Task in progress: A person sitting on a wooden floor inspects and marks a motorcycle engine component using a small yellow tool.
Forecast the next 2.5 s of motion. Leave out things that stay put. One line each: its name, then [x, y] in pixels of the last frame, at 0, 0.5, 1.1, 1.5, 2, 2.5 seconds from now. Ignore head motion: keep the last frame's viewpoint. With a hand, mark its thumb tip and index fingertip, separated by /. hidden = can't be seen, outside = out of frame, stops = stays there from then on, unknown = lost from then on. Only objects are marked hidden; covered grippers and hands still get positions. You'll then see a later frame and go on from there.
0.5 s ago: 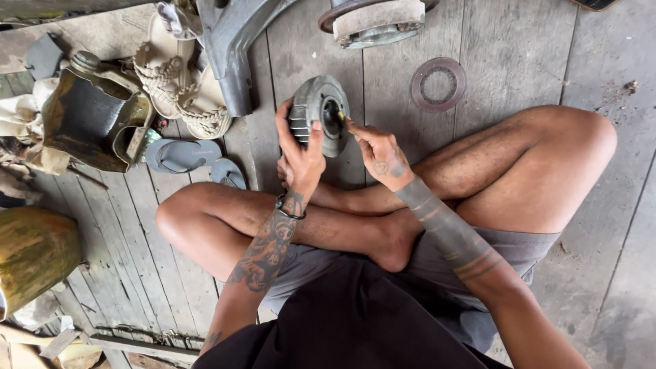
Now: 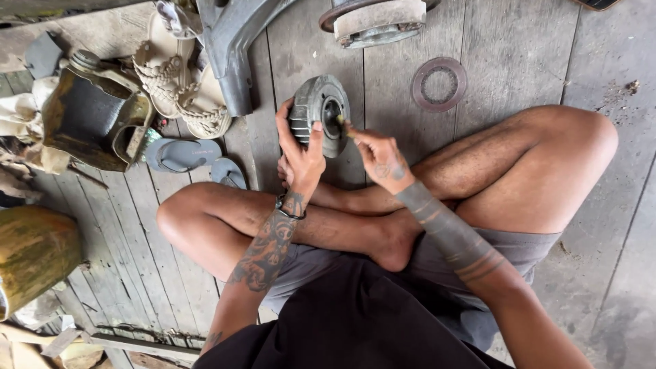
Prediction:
small yellow brush tool: [345, 124] [341, 123] [337, 123] [327, 136] [323, 136] [321, 133]
left hand: [320, 121]/[298, 102] [310, 117]/[292, 97] [301, 111]/[288, 94] stops
right hand: [356, 143]/[342, 136] [358, 141]/[339, 131] [348, 140]/[335, 127] [347, 144]/[332, 133] [343, 145]/[329, 133] [340, 147]/[324, 134]

